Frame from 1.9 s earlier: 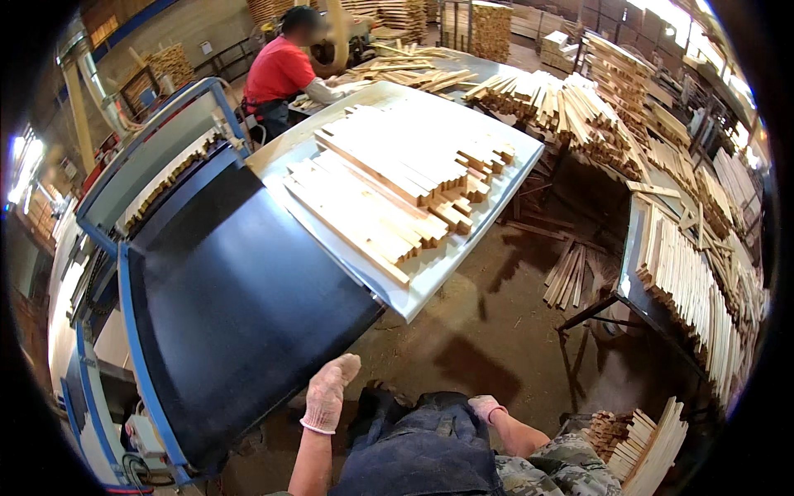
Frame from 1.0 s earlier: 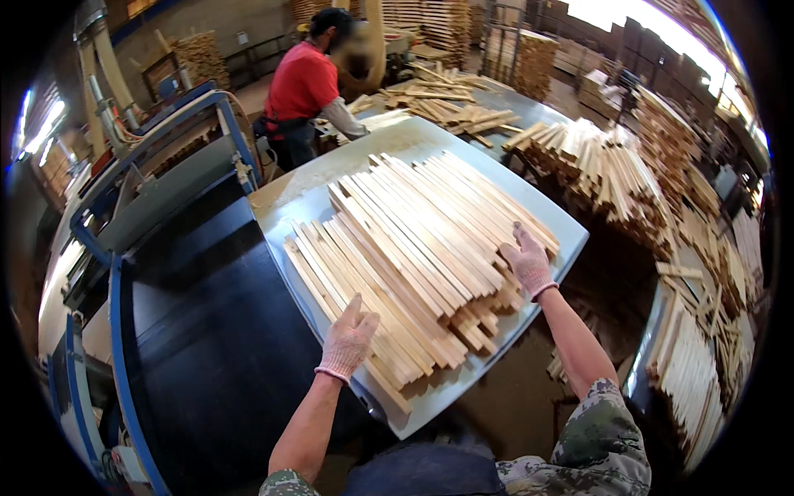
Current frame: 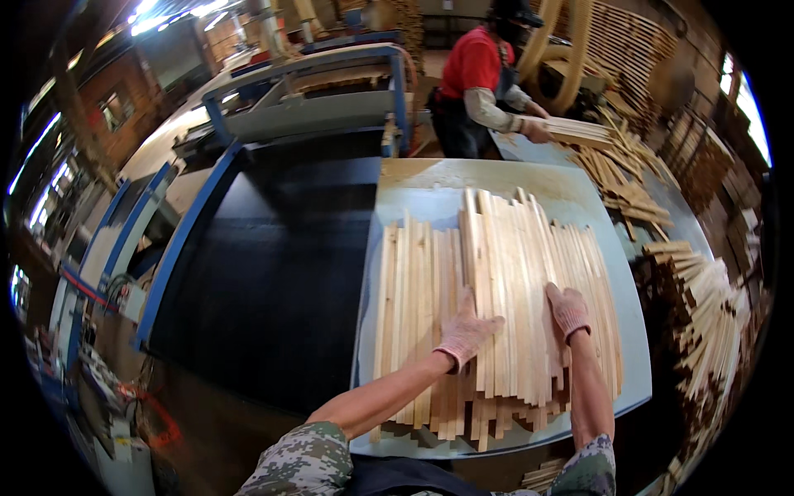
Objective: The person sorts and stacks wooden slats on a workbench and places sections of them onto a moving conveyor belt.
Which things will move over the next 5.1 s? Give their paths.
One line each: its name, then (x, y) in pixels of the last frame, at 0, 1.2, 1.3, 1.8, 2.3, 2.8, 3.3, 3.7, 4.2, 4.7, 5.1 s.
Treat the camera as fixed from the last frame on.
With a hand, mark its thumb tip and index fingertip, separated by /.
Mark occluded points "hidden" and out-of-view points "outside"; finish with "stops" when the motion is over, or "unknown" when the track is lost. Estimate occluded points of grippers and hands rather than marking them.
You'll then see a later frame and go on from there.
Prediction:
bundle of pale wooden slats: (511, 291) (236, 303) (217, 300) (184, 279) stops
bundle of pale wooden slats: hidden (479, 327) (479, 327) (479, 327) (479, 327) (493, 322) (491, 321) (476, 318) (309, 302) (275, 313) (247, 295)
left hand: (497, 319)/(463, 286) (209, 315)/(198, 306) (199, 320)/(185, 308) (189, 339)/(184, 324) (280, 344)/(284, 329) (443, 347)/(420, 315) (462, 346)/(445, 308) (434, 354)/(425, 314) (266, 341)/(259, 304) (238, 326)/(228, 311) (227, 330)/(217, 310)
right hand: (548, 288)/(558, 301) (236, 312)/(252, 317) (226, 313)/(236, 317) (199, 319)/(209, 309) (285, 373)/(293, 355) (545, 321)/(566, 317) (535, 316)/(552, 329) (521, 320)/(542, 333) (340, 307)/(373, 314) (286, 319)/(309, 329) (248, 309)/(265, 309)

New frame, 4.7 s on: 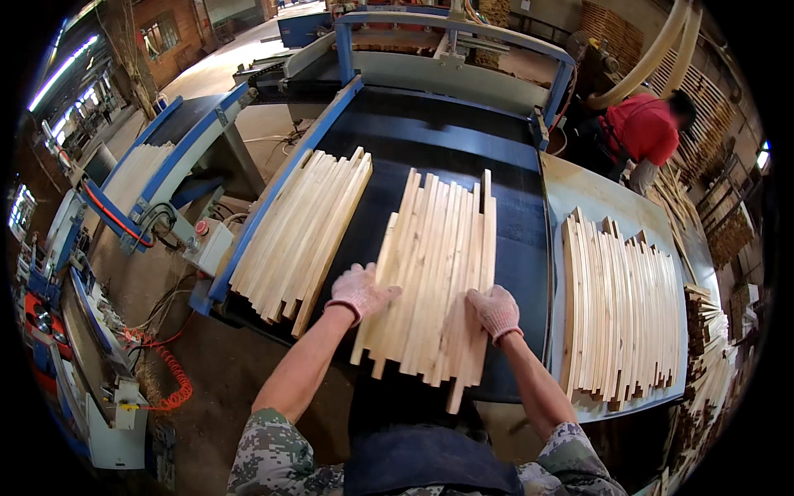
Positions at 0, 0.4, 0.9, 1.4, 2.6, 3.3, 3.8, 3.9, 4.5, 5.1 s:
bundle of pale wooden slats: (432, 279) (391, 254) (375, 249) stops
wide layer of wooden slats: (608, 308) (608, 308) (608, 308) (593, 313) (478, 277) (461, 275) (465, 278) (470, 276) (504, 151) (504, 151)
small bundle of wooden slats: hidden hidden (670, 327) (665, 320) (592, 292) (575, 289) (578, 292) (580, 291) (581, 286) (582, 285)
left hand: (395, 292)/(366, 271) (383, 298)/(365, 270) (495, 320)/(494, 296) (561, 346)/(561, 314) (462, 327)/(447, 293) (530, 333)/(526, 302) (510, 327)/(505, 294) (469, 312)/(457, 278) (218, 245)/(192, 225) (202, 236)/(177, 217)
right hand: (472, 289)/(485, 301) (419, 274)/(427, 275) (579, 370)/(582, 356) (639, 385)/(644, 379) (567, 301)/(586, 290) (544, 279)/(560, 257) (554, 281)/(569, 261) (556, 283)/(570, 264) (556, 305)/(576, 281) (553, 298)/(573, 279)

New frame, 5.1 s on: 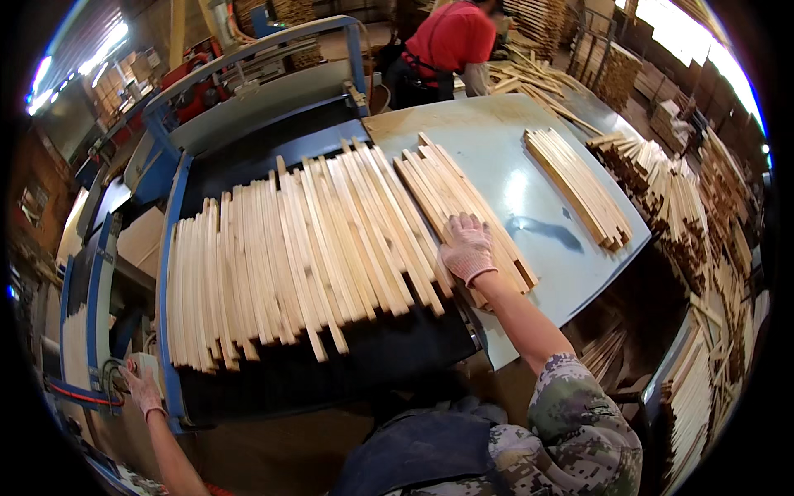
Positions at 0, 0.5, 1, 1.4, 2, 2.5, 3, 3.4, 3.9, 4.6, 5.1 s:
small bundle of wooden slats: (462, 217) (441, 228) (425, 253) (419, 254) (395, 229) (417, 219) (418, 153) stops
small bundle of wooden slats: (579, 186) (579, 186) (574, 192) (571, 193) (533, 206) (546, 208) stops
left hand: (141, 368)/(117, 365) (236, 322)/(212, 306) (446, 261)/(418, 246) (452, 253)/(425, 238) (443, 243)/(413, 228) (466, 240)/(445, 222) (573, 364)/(569, 355) (512, 372)/(502, 368) (570, 353)/(563, 353) (663, 366)/(661, 368) (665, 387)/(662, 384)
right hand: (444, 245)/(454, 215) (474, 227)/(488, 199) (593, 194)/(603, 186) (587, 189)/(588, 192) (530, 196)/(533, 204) (593, 304)/(592, 298) (532, 459)/(521, 464) (564, 458)/(554, 461) (571, 450)/(560, 453) (648, 449)/(640, 459) (655, 457)/(649, 462)

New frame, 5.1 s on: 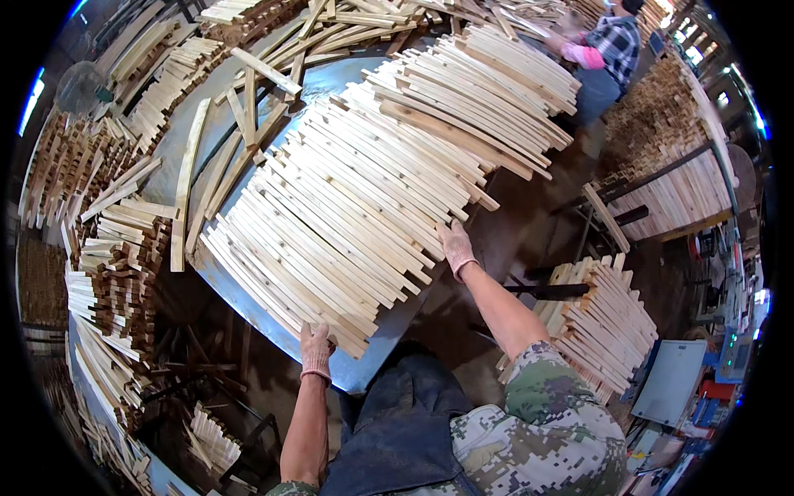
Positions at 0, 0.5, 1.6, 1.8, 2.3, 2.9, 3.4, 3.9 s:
batch of knotty wooden slats: (325, 246) (322, 248) (322, 266) (330, 287) (335, 301) (357, 285) (332, 277) (330, 277)
left hand: (321, 324)/(317, 323) (329, 328)/(321, 326) (275, 322)/(274, 316) (300, 350)/(291, 341) (322, 353)/(312, 347) (354, 343)/(331, 337) (320, 322)/(320, 321) (324, 317)/(316, 310)
right hand: (436, 224)/(440, 221) (436, 226)/(446, 221) (394, 240)/(393, 218) (426, 269)/(427, 249) (419, 268)/(419, 273) (448, 283)/(440, 279) (399, 276)/(394, 273) (385, 266)/(380, 264)

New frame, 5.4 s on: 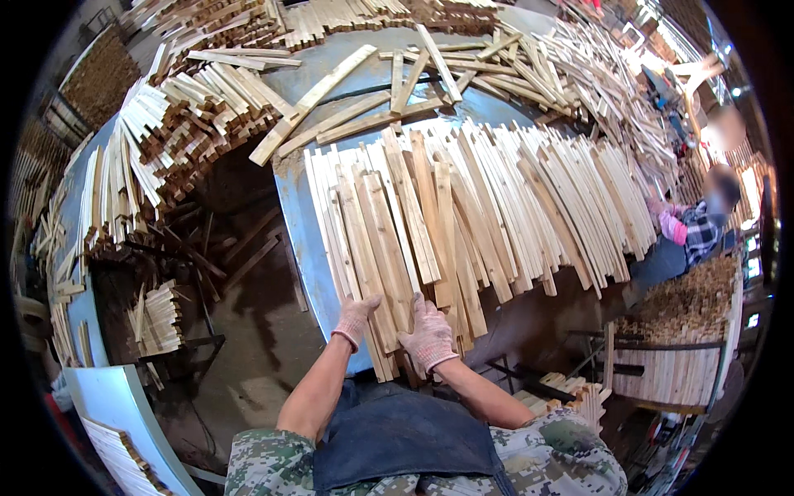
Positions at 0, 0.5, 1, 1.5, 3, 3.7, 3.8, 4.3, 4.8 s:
batch of knotty wooden slats: (387, 260) (386, 265) (382, 274) (386, 279) hidden outside stops
left hand: (378, 294)/(372, 291) (389, 313)/(394, 317) (383, 333)/(391, 329) (393, 333)/(391, 318) outside outside outside outside outside
right hand: (402, 333)/(422, 293) (404, 324)/(438, 286) (395, 329)/(435, 294) (406, 321)/(434, 290) outside/(171, 492) outside/(139, 480) outside/(135, 480) (141, 487)/(130, 469) (147, 481)/(131, 464)

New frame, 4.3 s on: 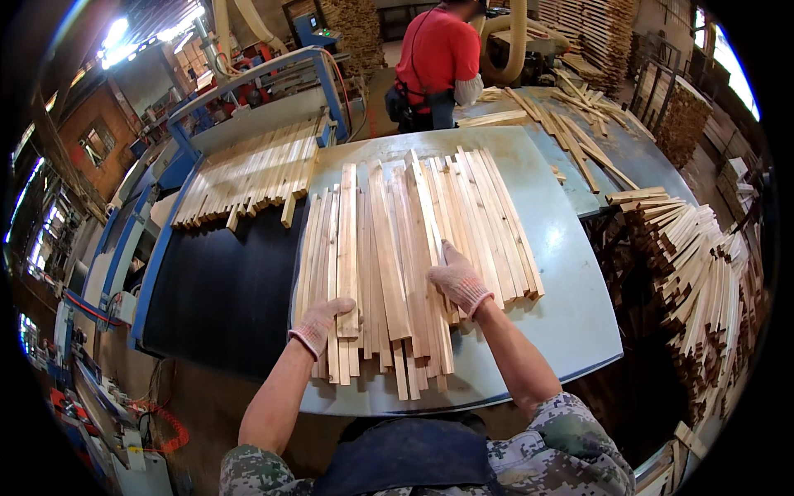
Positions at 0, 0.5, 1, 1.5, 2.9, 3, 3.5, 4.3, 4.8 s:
batch of knotty wooden slats: (391, 273) (396, 278) (384, 278) (383, 277) (374, 286) (374, 286) (374, 286) (365, 275) (350, 273)
left hand: (353, 302)/(357, 304) (372, 306)/(354, 300) (365, 292)/(356, 292) (378, 301)/(356, 278) (303, 266)/(316, 261) (305, 269)/(314, 263) (325, 274)/(327, 261) (364, 281)/(340, 265) (351, 275)/(327, 264)
right hand: (433, 273)/(446, 244) (439, 284)/(455, 251) (418, 267)/(436, 236) (392, 269)/(412, 242) (316, 297)/(346, 263) (317, 294)/(341, 258) (429, 250)/(453, 226) (417, 262)/(446, 267) (399, 270)/(432, 269)

